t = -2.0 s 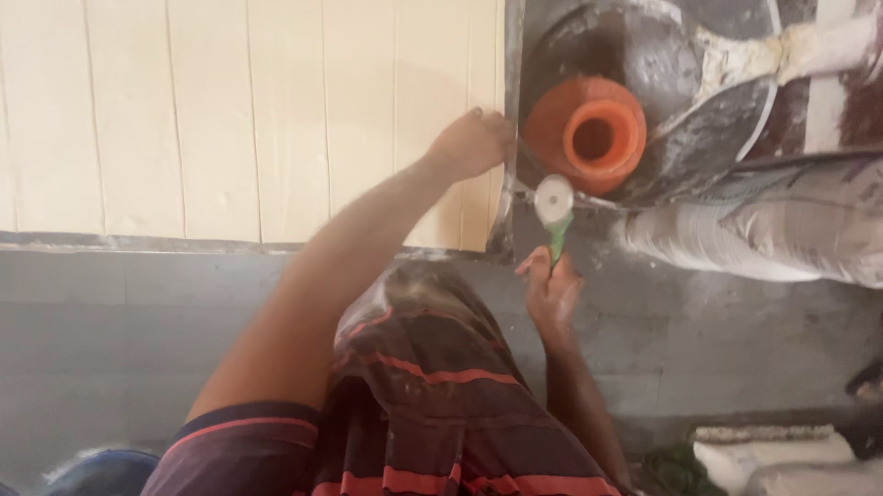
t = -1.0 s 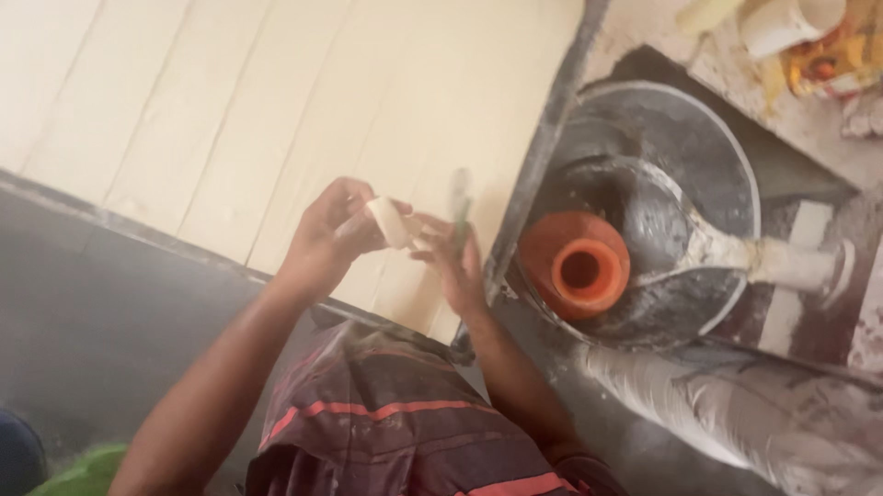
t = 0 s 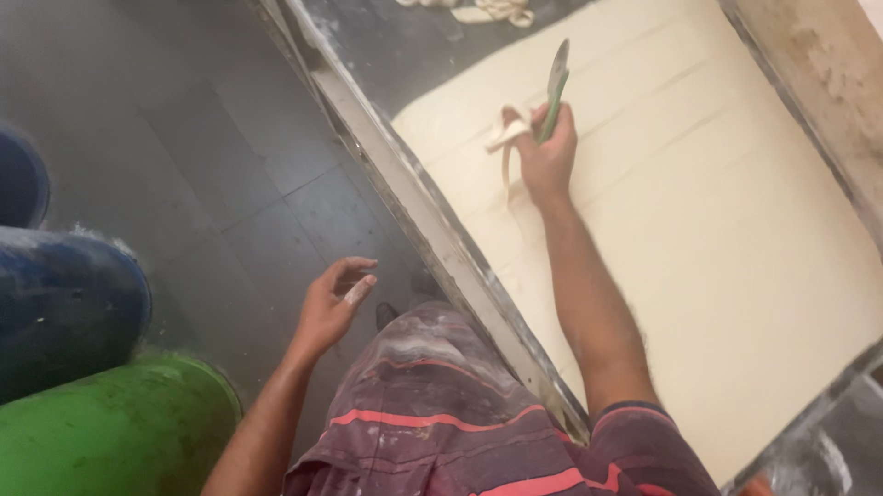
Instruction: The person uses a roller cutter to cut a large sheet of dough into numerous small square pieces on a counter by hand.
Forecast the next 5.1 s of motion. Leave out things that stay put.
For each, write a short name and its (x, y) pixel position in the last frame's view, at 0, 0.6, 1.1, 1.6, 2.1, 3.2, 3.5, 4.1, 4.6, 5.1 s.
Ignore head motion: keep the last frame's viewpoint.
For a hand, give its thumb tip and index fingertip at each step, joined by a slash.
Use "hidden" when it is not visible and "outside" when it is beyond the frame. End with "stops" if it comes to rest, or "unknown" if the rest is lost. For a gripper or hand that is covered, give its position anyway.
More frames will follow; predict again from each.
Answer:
green-handled roller cutter: (556, 87) outside outside (531, 112) (496, 98) (518, 119) (522, 124) (526, 133) (533, 147) (536, 176)
thin strip of dough: (510, 135) (481, 10) (426, 32) hidden hidden hidden hidden hidden hidden hidden
left hand: (372, 281)/(370, 265) (370, 250)/(366, 242) (372, 240)/(368, 233) (442, 198)/(440, 191) (463, 147)/(462, 146) (480, 146)/(480, 146) (481, 143)/(481, 145) (479, 142)/(479, 144) (449, 167)/(453, 164) (488, 160)/(508, 137)
right hand: (509, 112)/(537, 119) (479, 21)/outside outside (546, 123)/(526, 144) (501, 118)/(499, 136) (524, 142)/(533, 151) (529, 147)/(536, 158) (534, 156)/(543, 163) (540, 172)/(548, 180) (545, 199)/(551, 207)

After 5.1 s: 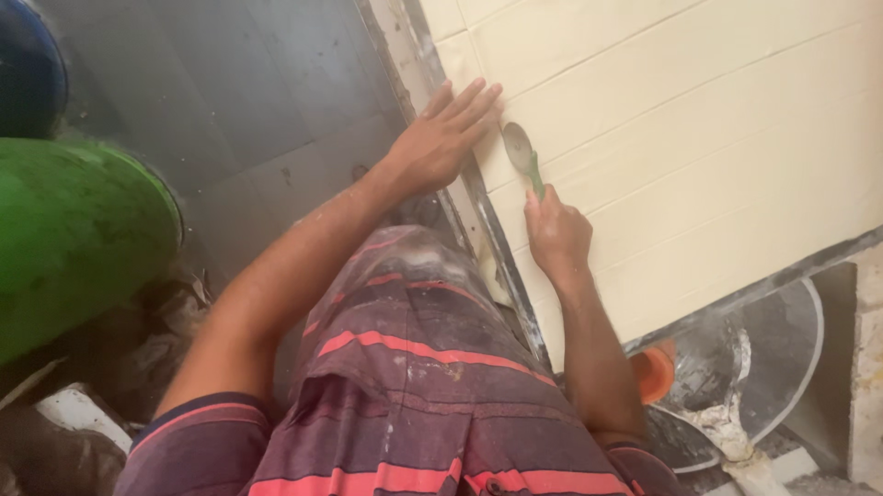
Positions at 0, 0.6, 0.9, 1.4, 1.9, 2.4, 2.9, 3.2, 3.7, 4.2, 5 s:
green-handled roller cutter: (526, 160) (557, 195) (562, 201) (596, 113) outside outside outside (529, 22) (535, 48) (545, 76) (556, 131)
left hand: (464, 139)/(495, 108) (500, 138)/(512, 64) (499, 130)/(511, 57) (516, 148)/(529, 89) (509, 139)/(509, 66) (508, 139)/(506, 62) (505, 136)/(503, 58) (483, 103)/(476, 26) (478, 6)/outside unknown
right hand: (530, 195)/(537, 202) (562, 229)/(569, 233) (566, 234)/(572, 239) (594, 152)/(580, 168) outside outside (532, 5)/(544, 20) (536, 62)/(548, 74) (541, 88)/(552, 96) (549, 113)/(560, 119) (559, 160)/(569, 167)

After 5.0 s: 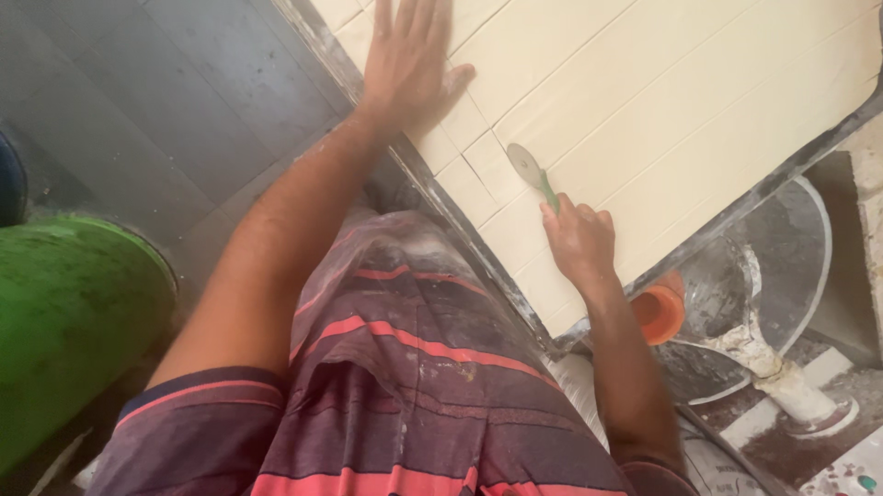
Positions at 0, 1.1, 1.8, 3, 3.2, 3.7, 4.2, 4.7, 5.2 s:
green-handled roller cutter: (534, 176) (528, 52) outside (495, 33) (495, 63) (502, 124) (514, 142) outside outside
left hand: (472, 73)/outside (463, 65)/outside (471, 136)/(455, 47) (434, 89)/(412, 1) (441, 60)/outside (399, 41)/outside (395, 35)/outside (422, 97)/(427, 11) (435, 120)/(437, 44)
right hand: (544, 209)/(555, 209) (535, 93)/(522, 115) outside (510, 78)/(524, 86) (512, 106)/(525, 112) (511, 160)/(523, 165) (518, 170)/(527, 178) outside outside

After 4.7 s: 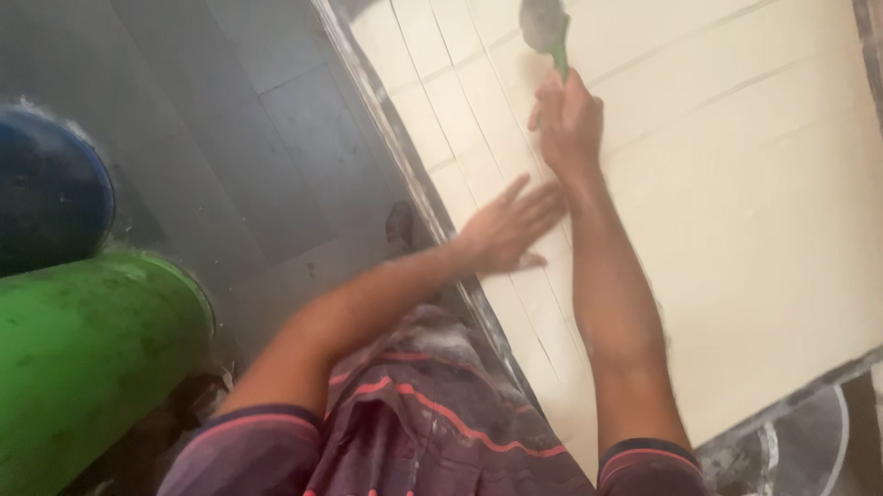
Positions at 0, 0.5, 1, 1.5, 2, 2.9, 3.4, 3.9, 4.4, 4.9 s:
green-handled roller cutter: (550, 37) outside (563, 106) (581, 181) (602, 228) (616, 275) (571, 50) outside (540, 19) (553, 124)
left hand: (546, 263)/(565, 201) (551, 281)/(565, 224) (544, 280)/(569, 216) (527, 236)/(550, 170) (514, 194)/(539, 129) (506, 182)/(528, 114) (540, 208)/(564, 140) (531, 217)/(549, 161) (522, 196)/(549, 129) (483, 154)/(511, 85)
right hand: (554, 79)/(541, 93) (516, 2)/(513, 26) (572, 145)/(581, 149) (590, 219)/(597, 228) (607, 263)/(614, 270) (620, 307)/(627, 312) (570, 98)/(567, 111) outside (547, 57)/(559, 70) (559, 160)/(569, 174)

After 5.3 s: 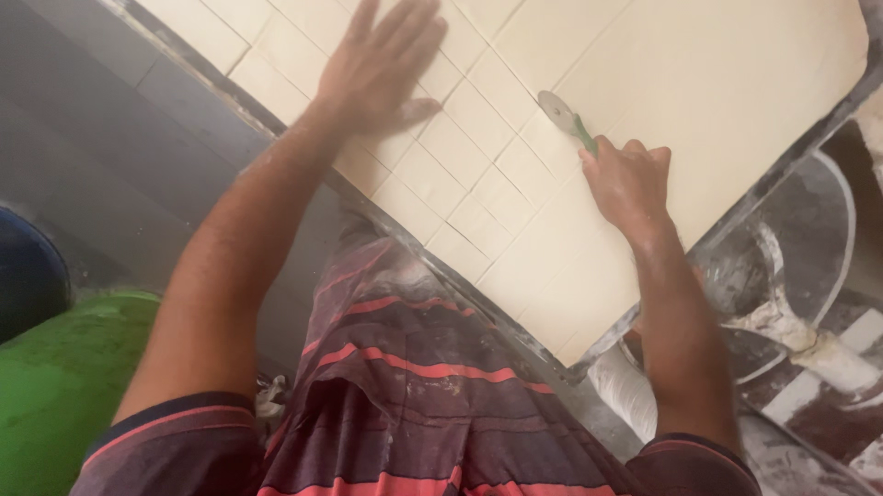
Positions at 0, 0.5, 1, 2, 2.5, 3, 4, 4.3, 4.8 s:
green-handled roller cutter: (568, 121) (602, 158) outside outside (567, 51) (642, 137) outside outside outside
left hand: (437, 107)/(439, 19) (429, 96)/(432, 9) (478, 119)/(479, 39) (500, 139)/(502, 56) (496, 132)/(500, 44) (495, 115)/(503, 28) (516, 110)/(515, 24) (518, 113)/(514, 41) (514, 115)/(519, 33)
right hand: (582, 158)/(594, 165) (612, 189)/(623, 192) (532, 38)/(528, 56) outside (586, 89)/(601, 105) (655, 167)/(663, 176) outside outside outside

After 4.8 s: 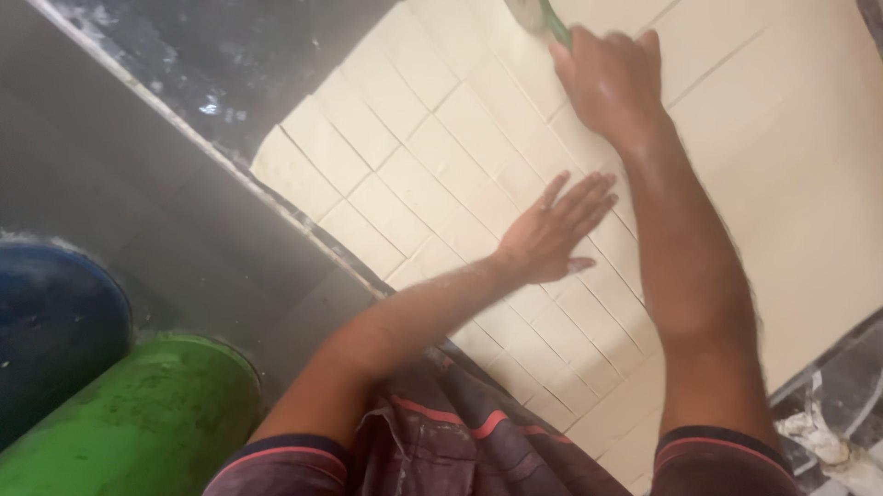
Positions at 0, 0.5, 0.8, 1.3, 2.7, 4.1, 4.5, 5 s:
green-handled roller cutter: (541, 17) (648, 173) (707, 241) (730, 285) hidden (771, 253) (776, 249) outside
left hand: (595, 265)/(612, 195) (595, 269)/(620, 196) (611, 258)/(634, 184) (592, 232)/(620, 163) (625, 264)/(638, 201) (630, 213)/(664, 150) (631, 212)/(659, 144) (651, 222)/(668, 153)
right hand: (562, 52)/(571, 54) (663, 210)/(673, 225) (718, 275)/(725, 289) (740, 316)/(742, 325) outside (782, 286)/(781, 293) (785, 278)/(792, 283) (625, 8)/(623, 29)

